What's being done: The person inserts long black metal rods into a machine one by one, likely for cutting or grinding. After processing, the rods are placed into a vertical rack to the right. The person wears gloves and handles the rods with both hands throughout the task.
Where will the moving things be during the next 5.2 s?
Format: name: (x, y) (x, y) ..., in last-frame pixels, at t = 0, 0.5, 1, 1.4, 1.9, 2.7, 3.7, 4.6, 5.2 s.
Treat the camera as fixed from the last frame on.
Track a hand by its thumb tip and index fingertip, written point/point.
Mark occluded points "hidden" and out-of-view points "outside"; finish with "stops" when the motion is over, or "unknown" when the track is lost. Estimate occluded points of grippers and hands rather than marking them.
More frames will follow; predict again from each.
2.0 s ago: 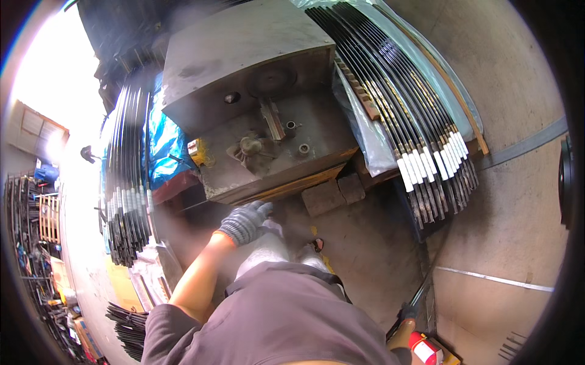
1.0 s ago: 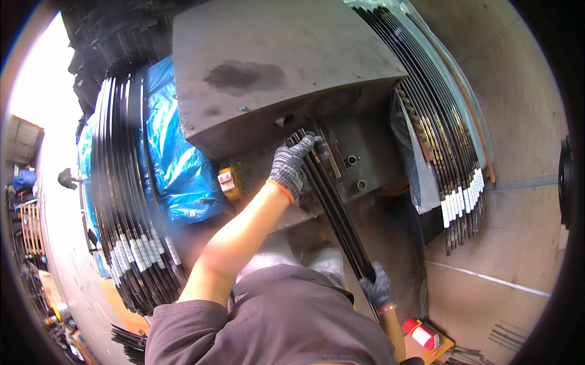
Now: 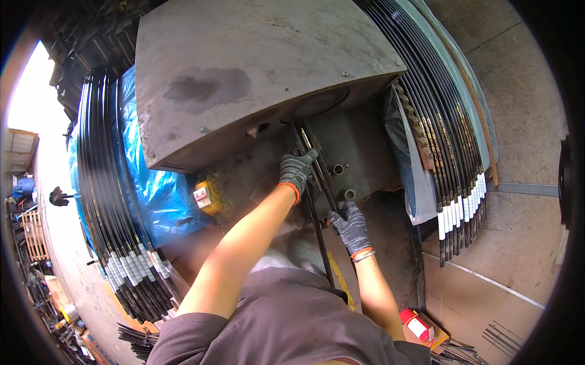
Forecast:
bunch of three long black metal rods: (326, 217) (326, 216) (329, 217) (332, 215) (334, 212) stops
right hand: (332, 214)/(336, 212) (332, 212)/(335, 213) (334, 210)/(332, 210) (335, 204)/(333, 204) (334, 201)/(333, 202) (337, 201)/(334, 195) (331, 202)/(331, 200) (337, 206)/(337, 207) (334, 203)/(338, 204)

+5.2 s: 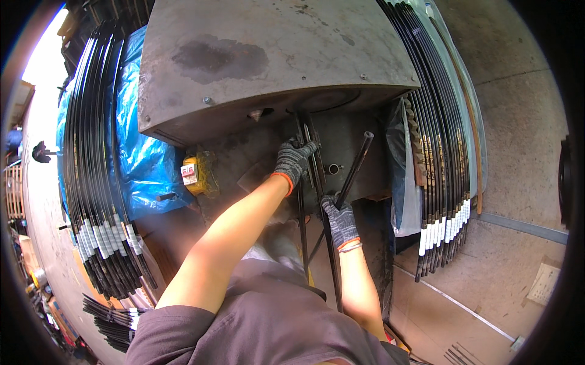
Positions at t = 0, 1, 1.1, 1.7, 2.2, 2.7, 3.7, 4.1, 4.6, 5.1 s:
bunch of three long black metal rods: (324, 212) (324, 209) (323, 209) (323, 208) (324, 209) (324, 209) (325, 228) (336, 216) (332, 211) (333, 212)
left hand: (317, 142)/(311, 144) (316, 140)/(313, 144) (315, 140)/(312, 143) (314, 140)/(311, 142) (314, 140)/(309, 144) (314, 138)/(311, 141) (310, 118)/(304, 120) (320, 145)/(311, 137) (315, 142)/(310, 137) (315, 142)/(311, 138)
right hand: (321, 202)/(325, 204) (321, 196)/(321, 195) (321, 195)/(320, 194) (322, 194)/(321, 194) (321, 194)/(320, 192) (318, 197)/(320, 191) (319, 232)/(319, 234) (327, 220)/(330, 220) (323, 215)/(324, 214) (326, 210)/(327, 211)

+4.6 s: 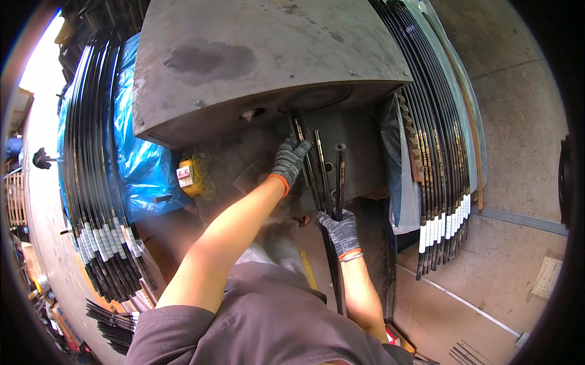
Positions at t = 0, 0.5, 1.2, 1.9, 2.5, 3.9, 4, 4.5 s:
bunch of three long black metal rods: (329, 210) (330, 211) (331, 210) (339, 218) (352, 224) (326, 210) stops
right hand: (320, 214)/(321, 213) (322, 209)/(324, 210) (322, 207)/(326, 205) (340, 223)/(341, 222) (360, 236)/(359, 240) (318, 205)/(318, 210) (318, 204)/(318, 209) (317, 203)/(319, 204)

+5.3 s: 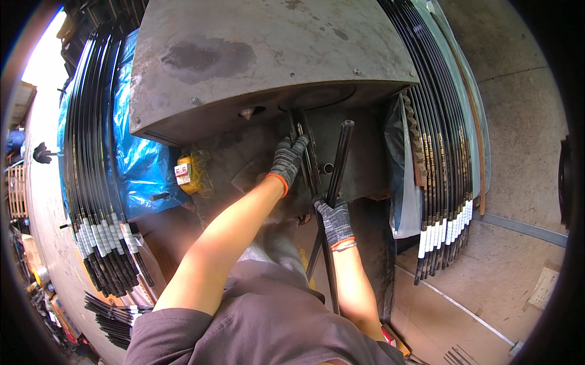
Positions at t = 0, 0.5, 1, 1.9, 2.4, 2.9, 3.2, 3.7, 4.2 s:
bunch of three long black metal rods: (324, 205) (325, 208) (315, 223) (277, 220) (275, 216) (276, 217) (278, 219) stops
left hand: (305, 136)/(304, 138) (305, 135)/(298, 137) (289, 146)/(288, 145) (271, 165)/(279, 167) (272, 159)/(279, 164) (264, 148)/(277, 151) (272, 162)/(287, 170) (274, 156)/(287, 166) (278, 154)/(288, 162)
right hand: (316, 200)/(317, 203) (314, 201)/(320, 197) (308, 228)/(306, 230) (278, 217)/(277, 220) (273, 215)/(276, 221) (278, 245)/(280, 242) (282, 232)/(278, 235) (285, 227)/(284, 235) (287, 235)/(285, 240)

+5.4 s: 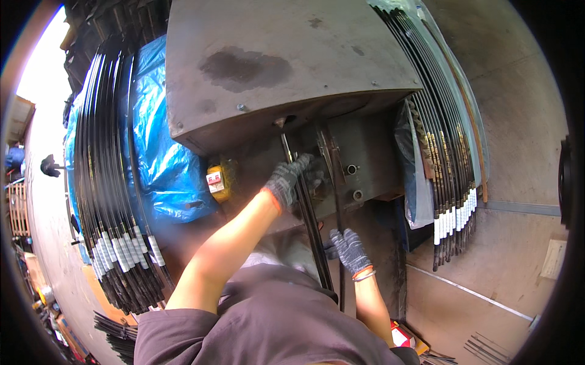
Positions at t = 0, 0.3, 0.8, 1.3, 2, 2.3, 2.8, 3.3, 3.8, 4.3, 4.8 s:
bunch of three long black metal rods: (320, 223) (346, 221) (352, 215) (352, 211) (352, 211) (349, 210) (362, 217) (363, 211) (361, 210) (360, 209) (370, 226)
left hand: (311, 157)/(316, 163) (354, 170)/(356, 175) (350, 153)/(352, 157) (349, 146)/(352, 152) (348, 143)/(351, 150) (348, 143)/(351, 150) (354, 156)/(361, 165) (356, 149)/(360, 158) (355, 146)/(358, 155) (352, 144)/(355, 154) (352, 133)/(358, 144)
right hand: (331, 233)/(333, 238) (357, 217)/(353, 220) (361, 213)/(360, 221) (360, 208)/(361, 215) (358, 208)/(360, 214) (351, 210)/(355, 213) (359, 232)/(358, 237) (356, 216)/(358, 221) (354, 217)/(356, 221) (354, 214)/(356, 219) (362, 251)/(362, 251)

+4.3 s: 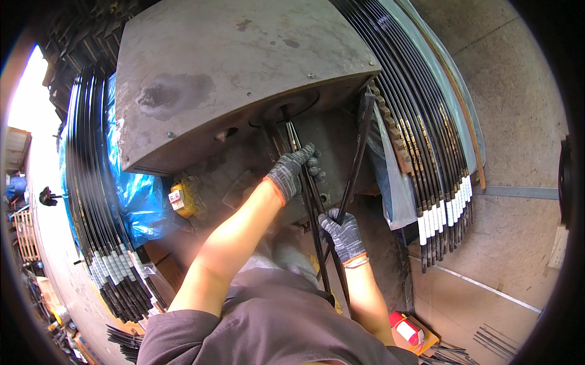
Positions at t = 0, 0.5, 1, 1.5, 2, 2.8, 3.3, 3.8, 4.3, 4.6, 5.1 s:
bunch of three long black metal rods: (325, 214) (338, 232) (343, 226) (342, 224) (342, 220) (292, 225) (279, 224) (263, 234) (256, 238) (256, 240) (261, 235)
left hand: (311, 144)/(316, 154) (309, 132)/(317, 144) (311, 128)/(315, 139) (310, 125)/(313, 136) (308, 122)/(312, 133) (275, 167)/(287, 166) (262, 159)/(274, 158) (253, 211)/(264, 198) (225, 190)/(241, 179) (168, 159)/(222, 140) (239, 208)/(255, 187)
right hand: (320, 219)/(324, 225) (334, 257)/(334, 257) (333, 249)/(333, 247) (330, 246)/(332, 248) (331, 244)/(334, 246) (308, 259)/(299, 260) (291, 251)/(288, 256) (280, 274)/(274, 267) (279, 275)/(273, 268) (285, 273)/(277, 266) (285, 275)/(275, 268)

